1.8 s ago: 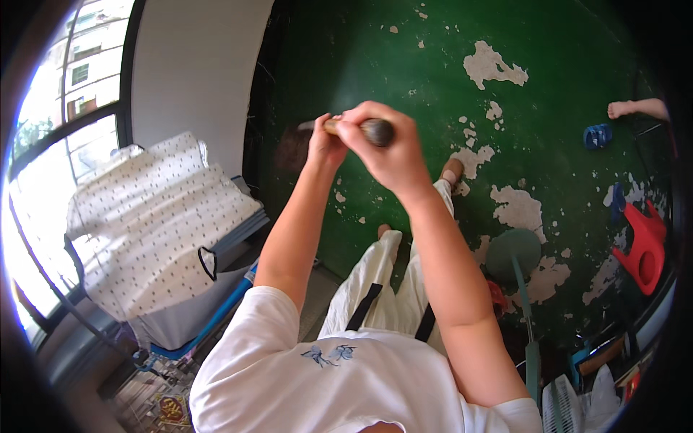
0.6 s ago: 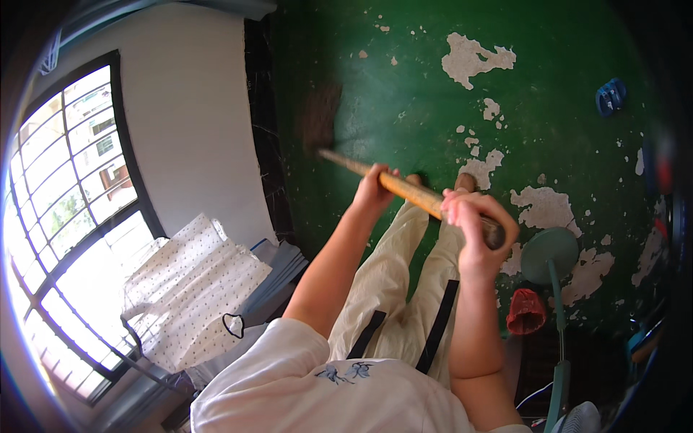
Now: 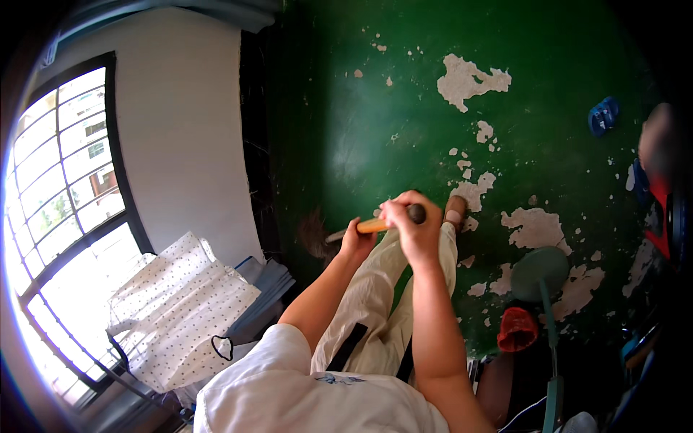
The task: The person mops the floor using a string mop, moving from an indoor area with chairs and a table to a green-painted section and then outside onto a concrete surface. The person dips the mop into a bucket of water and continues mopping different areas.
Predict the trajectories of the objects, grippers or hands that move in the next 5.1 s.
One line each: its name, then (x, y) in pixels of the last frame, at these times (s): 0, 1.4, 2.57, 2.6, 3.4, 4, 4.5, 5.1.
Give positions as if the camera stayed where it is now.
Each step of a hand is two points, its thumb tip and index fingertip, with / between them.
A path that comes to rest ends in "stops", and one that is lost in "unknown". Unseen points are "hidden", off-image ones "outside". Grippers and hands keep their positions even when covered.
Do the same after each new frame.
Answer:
wooden-handled string mop: (363, 227) (330, 322) outside outside (368, 30) (357, 133) (449, 20) (463, 291)
left hand: (360, 217)/(368, 219) (361, 292)/(369, 294) (574, 50)/(600, 79) (569, 42)/(590, 68) (476, 35)/(487, 47) (381, 131)/(393, 131) outside (474, 262)/(482, 252)
right hand: (390, 204)/(391, 215) (361, 357)/(362, 365) unknown

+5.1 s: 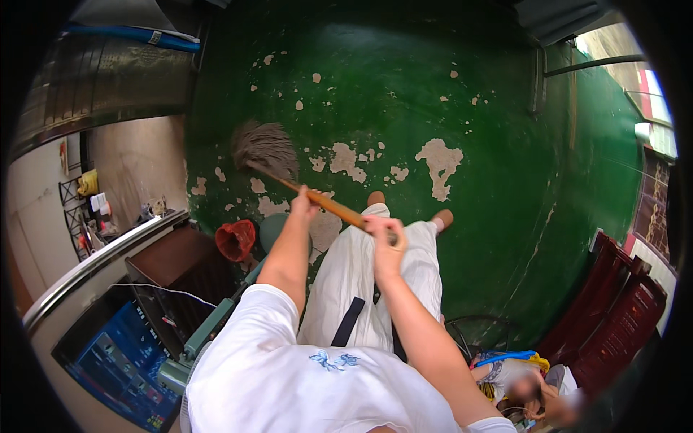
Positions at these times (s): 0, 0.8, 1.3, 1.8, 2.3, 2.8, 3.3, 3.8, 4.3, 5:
wooden-handled string mop: (295, 187) (512, 245) (617, 278) (621, 186) (625, 183) (626, 282) (622, 277) (639, 195) (639, 210) (638, 242)
left hand: (306, 184)/(314, 188) (504, 223)/(502, 228) (599, 267)/(595, 269) (597, 175)/(592, 177) (607, 184)/(603, 183) (609, 281)/(606, 282) (602, 290)/(601, 283) (623, 194)/(621, 191) (624, 224)/(621, 221) (624, 244)/(623, 237)
right hand: (380, 219)/(379, 226) (586, 285)/(582, 292) (618, 349)/(614, 351) (616, 253)/(619, 253) (617, 234)/(619, 234) (615, 337)/(617, 337) (604, 340)/(604, 340) (637, 238)/(633, 234) (634, 269)/(632, 267) (637, 277)/(636, 273)

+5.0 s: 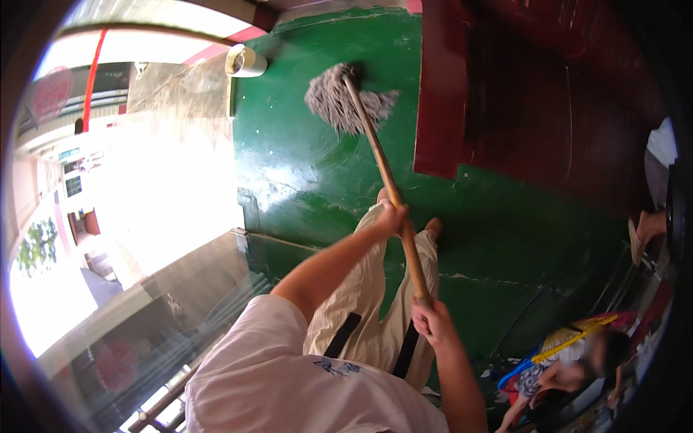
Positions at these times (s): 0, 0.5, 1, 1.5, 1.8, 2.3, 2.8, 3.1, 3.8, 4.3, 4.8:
wooden-handled string mop: (381, 162) (362, 134) (425, 271) (458, 370) (478, 339) (491, 347) (416, 426) outside (446, 405) (458, 340) (445, 371)
left hand: (404, 207)/(394, 208) (365, 154)/(362, 155) (418, 280)/(413, 279) (436, 374)/(432, 374) (461, 328)/(453, 327) (511, 306)/(507, 307) (427, 409)/(420, 411) outside (434, 410)/(431, 410) (449, 323)/(446, 323) (449, 391)/(447, 390)
right hand: (415, 307)/(411, 302) (371, 255)/(363, 253) (419, 380)/(419, 372) outside/(410, 430) (418, 395)/(420, 387) (467, 389)/(470, 386) outside outside outside (465, 401)/(462, 402) outside

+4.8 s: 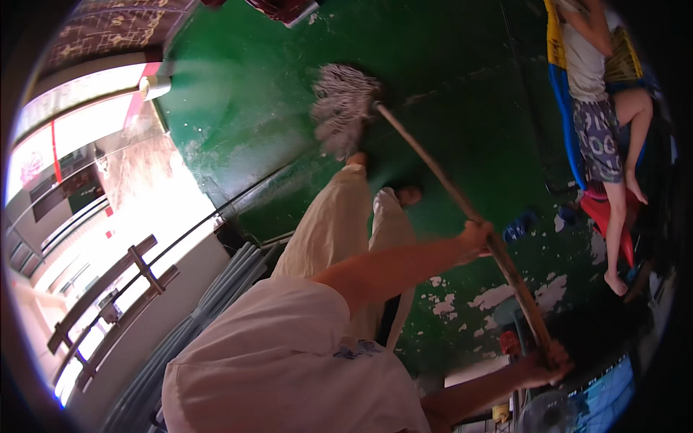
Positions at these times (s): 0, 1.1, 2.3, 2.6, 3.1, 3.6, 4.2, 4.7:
wooden-handled string mop: (442, 176) (483, 359) (545, 314) (554, 317) (582, 312) (585, 296) (574, 309) (508, 302)
left hand: (489, 223)/(488, 226) (470, 347)/(466, 345) (513, 334)/(511, 327) (518, 342)/(513, 335) (565, 321)/(560, 325) (555, 311)/(549, 318) (546, 324)/(539, 332) (420, 321)/(406, 334)
right hand: (566, 363)/(554, 366) (421, 417)/(423, 412) (511, 330)/(504, 323) (528, 327)/(522, 328) (568, 309)/(562, 311) (558, 300)/(550, 303) (552, 304)/(562, 305) (447, 299)/(468, 303)

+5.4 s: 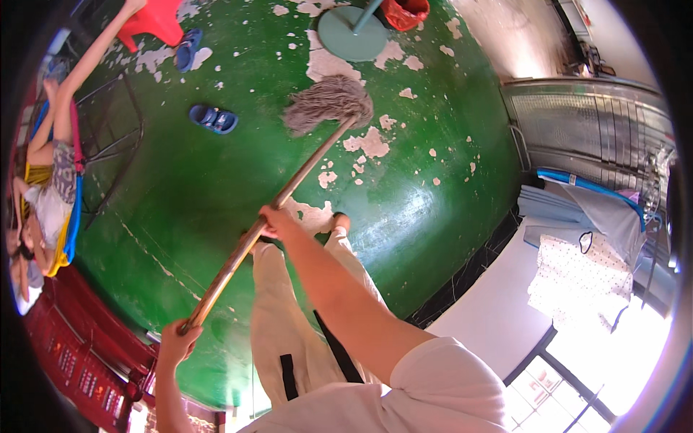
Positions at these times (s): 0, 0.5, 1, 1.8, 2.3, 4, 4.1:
wooden-handled string mop: (299, 176) (446, 170) (396, 206) (318, 263) (408, 303) (225, 406) (222, 407)
left hand: (202, 330)/(199, 331) (391, 247)/(382, 247) (301, 311)/(301, 310) (184, 340)/(177, 340) (335, 343)/(322, 342) (202, 395)/(191, 392) (204, 396)/(194, 393)
right hand: (262, 209)/(265, 217) (423, 185)/(437, 180) (352, 226)/(377, 219) (249, 279)/(265, 283) (379, 298)/(392, 300) (182, 415)/(188, 408) (178, 418)/(185, 412)

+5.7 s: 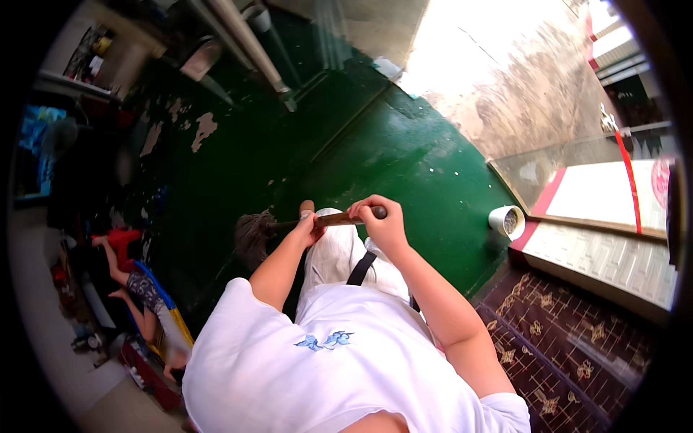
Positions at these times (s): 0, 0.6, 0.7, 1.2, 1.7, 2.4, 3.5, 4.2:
wooden-handled string mop: (323, 221) (485, 119) (497, 101) (513, 62) (538, 43) (519, 21) outside outside
left hand: (317, 214)/(319, 218) (476, 140)/(477, 147) (487, 127)/(486, 132) (498, 90)/(497, 92) (522, 58)/(520, 57) (501, 41)/(503, 42) (521, 10)/(522, 12) outside
right hand: (362, 208)/(358, 213) (547, 148)/(547, 147) (546, 129)/(548, 127) (541, 60)/(546, 62) (553, 20)/(557, 23) outside outside outside

